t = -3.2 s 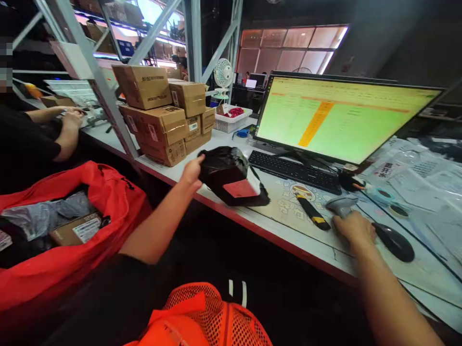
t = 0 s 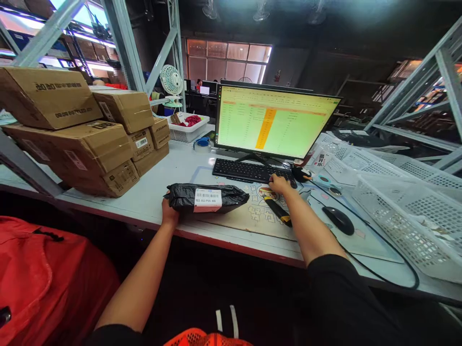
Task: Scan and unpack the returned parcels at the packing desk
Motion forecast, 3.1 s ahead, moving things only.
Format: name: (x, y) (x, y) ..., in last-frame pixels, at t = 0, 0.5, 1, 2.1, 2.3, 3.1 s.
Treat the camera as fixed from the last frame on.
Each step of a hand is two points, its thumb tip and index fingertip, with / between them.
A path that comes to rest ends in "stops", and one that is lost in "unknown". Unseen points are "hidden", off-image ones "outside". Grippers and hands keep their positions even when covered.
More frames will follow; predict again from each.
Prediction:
black plastic mailer parcel: hidden (205, 195) hidden (205, 214) (212, 210) (219, 214)
black and yellow utility knife: (277, 210) (280, 210) (231, 204) (199, 195) (255, 226) hidden
right hand: (273, 181)/(271, 180) (283, 215)/(281, 204) (242, 218)/(231, 200) (205, 199)/(195, 198) (257, 225)/(244, 223) (232, 208)/(223, 195)

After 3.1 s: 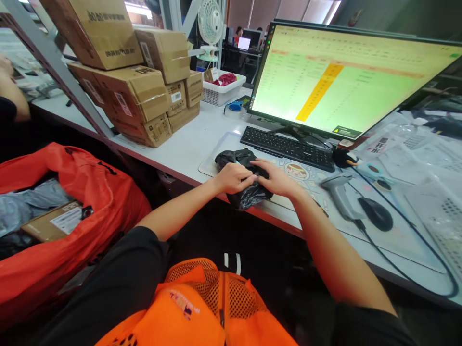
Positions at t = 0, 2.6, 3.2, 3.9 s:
grey barcode scanner: (339, 195) (339, 195) (341, 163) (332, 171)
white and pink product box: hidden (267, 170) (270, 199) (244, 153)
left hand: (256, 178)/(245, 184) (247, 185)/(237, 159) (252, 229)/(266, 236) (235, 171)/(228, 153)
right hand: (257, 176)/(250, 163) (382, 216)/(395, 207) (323, 175)/(333, 181) (324, 179)/(331, 182)

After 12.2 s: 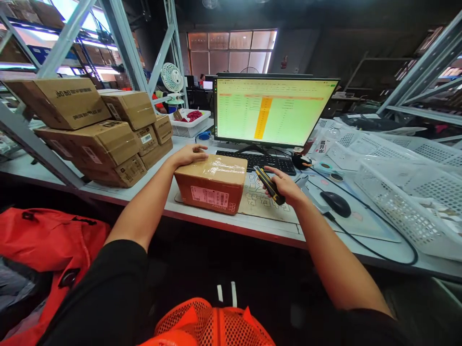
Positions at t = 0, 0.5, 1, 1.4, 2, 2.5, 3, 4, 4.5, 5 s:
black and yellow utility knife: (269, 185) (263, 206) (287, 211) (265, 181) (258, 205) (220, 148) (200, 158) (252, 192) stops
Sbeauty cardboard box: (212, 183) (213, 183) (203, 174) (212, 176) (212, 180) (211, 180) (212, 180) (213, 191) (217, 193) (219, 191)
left hand: (210, 158)/(208, 152) (207, 156)/(205, 155) (222, 198)/(216, 178) (203, 156)/(201, 151) (205, 159)/(202, 152) (221, 181)/(217, 171) (221, 182)/(216, 172) (223, 196)/(215, 187) (221, 199)/(216, 186) (206, 203)/(207, 194)
right hand: (271, 181)/(263, 171) (254, 192)/(253, 182) (277, 200)/(283, 189) (254, 176)/(255, 167) (247, 196)/(247, 182) (230, 154)/(221, 146) (215, 157)/(210, 161) (221, 175)/(224, 164) (226, 156)/(233, 163) (227, 155)/(232, 163)

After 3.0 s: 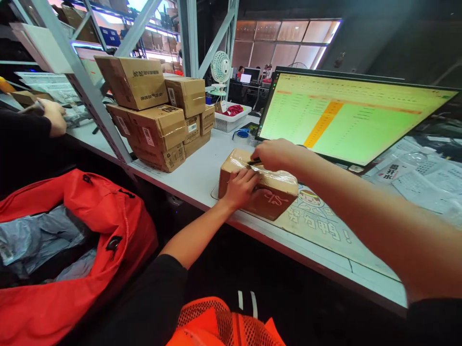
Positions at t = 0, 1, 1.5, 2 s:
black and yellow utility knife: (255, 161) (316, 215) stops
Sbeauty cardboard box: (258, 185) (262, 200) (262, 201) (267, 201)
left hand: (268, 190)/(261, 177) (274, 209)/(264, 195) (273, 212)/(267, 195) (258, 213)/(263, 204)
right hand: (268, 162)/(258, 164) (272, 184)/(274, 171) (274, 161)/(278, 170) (274, 161)/(277, 170)

